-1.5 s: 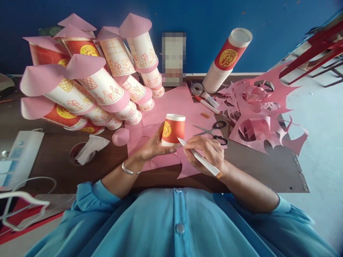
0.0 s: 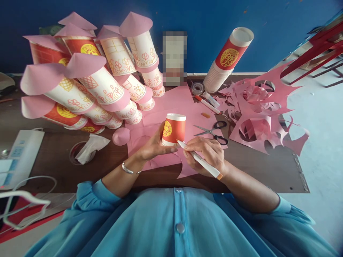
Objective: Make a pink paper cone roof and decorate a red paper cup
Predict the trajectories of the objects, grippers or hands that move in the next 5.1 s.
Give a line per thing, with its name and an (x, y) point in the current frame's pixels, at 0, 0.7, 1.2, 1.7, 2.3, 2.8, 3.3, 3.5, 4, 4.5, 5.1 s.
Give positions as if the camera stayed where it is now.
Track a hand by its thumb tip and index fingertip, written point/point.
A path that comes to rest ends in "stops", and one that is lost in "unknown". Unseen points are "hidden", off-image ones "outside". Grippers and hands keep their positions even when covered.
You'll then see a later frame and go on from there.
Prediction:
red paper cup with gold emblem: (174, 130) (175, 130) (175, 130) (175, 130) (174, 130) (173, 129) (173, 129) (173, 130) (173, 129) (169, 124) (168, 124)
white marker with orange end: (200, 160) (201, 159) (201, 159) (203, 157) (203, 158) (203, 158) (202, 160) (201, 160) (205, 161) (204, 149) (198, 144)
left hand: (177, 150)/(176, 125) (178, 151)/(177, 125) (177, 151)/(176, 126) (178, 151)/(176, 127) (176, 150)/(176, 128) (176, 150)/(175, 127) (176, 149)/(175, 127) (177, 149)/(176, 126) (179, 148)/(176, 125) (173, 142)/(172, 118) (169, 142)/(171, 115)
right hand: (186, 147)/(185, 152) (187, 145)/(185, 150) (187, 145)/(186, 151) (189, 142)/(189, 149) (188, 143)/(188, 150) (189, 143)/(189, 150) (188, 145)/(188, 151) (187, 145)/(187, 152) (190, 146)/(188, 152) (189, 141)/(185, 139) (185, 139)/(181, 134)

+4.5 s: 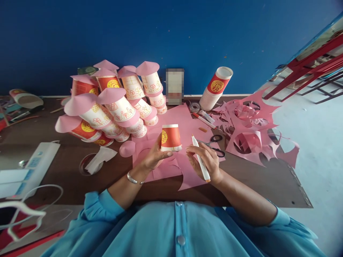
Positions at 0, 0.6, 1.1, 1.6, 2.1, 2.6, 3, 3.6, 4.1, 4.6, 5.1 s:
white marker with orange end: (201, 159) (196, 155) (197, 155) (197, 152) (194, 154) (200, 167) stops
right hand: (188, 152)/(185, 150) (185, 151)/(182, 146) (187, 149)/(183, 148) (188, 148)/(183, 147) (184, 151)/(182, 150) (189, 163)/(183, 152) (187, 161)/(186, 162) (185, 159)/(185, 159) stops

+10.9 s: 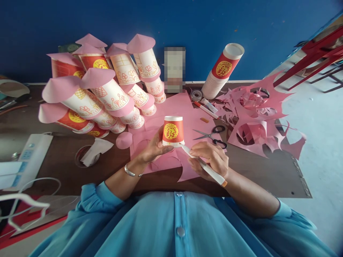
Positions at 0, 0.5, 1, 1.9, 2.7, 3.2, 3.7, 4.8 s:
white marker with orange end: (204, 166) (200, 157) (198, 159) (197, 165) (196, 164) (196, 164) (197, 162) (199, 164)
right hand: (189, 155)/(190, 156) (188, 151)/(187, 145) (184, 152)/(184, 145) (185, 154)/(182, 155) stops

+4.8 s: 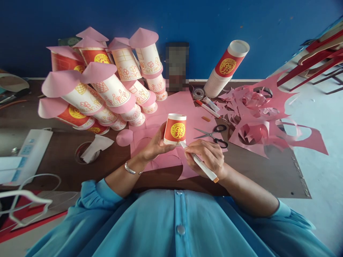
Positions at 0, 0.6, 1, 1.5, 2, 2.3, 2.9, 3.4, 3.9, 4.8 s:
white marker with orange end: (200, 163) (199, 161) (199, 162) (198, 163) (199, 165) (201, 165) (202, 160) (200, 156) (202, 161) (197, 163)
right hand: (187, 149)/(185, 152) (188, 148)/(185, 151) (187, 149)/(185, 153) (186, 150)/(185, 154) (188, 151)/(185, 158) (188, 151)/(186, 156) (189, 153)/(188, 148) (188, 147)/(187, 142) (188, 151)/(187, 148) (184, 153)/(182, 153)

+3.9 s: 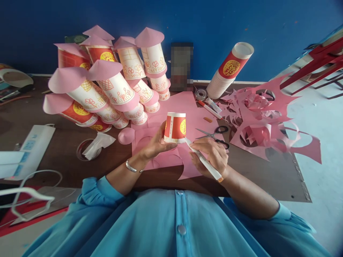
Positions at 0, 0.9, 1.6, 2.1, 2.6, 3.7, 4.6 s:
right hand: (190, 150)/(189, 147) (186, 152)/(184, 153) (188, 149)/(187, 150) stops

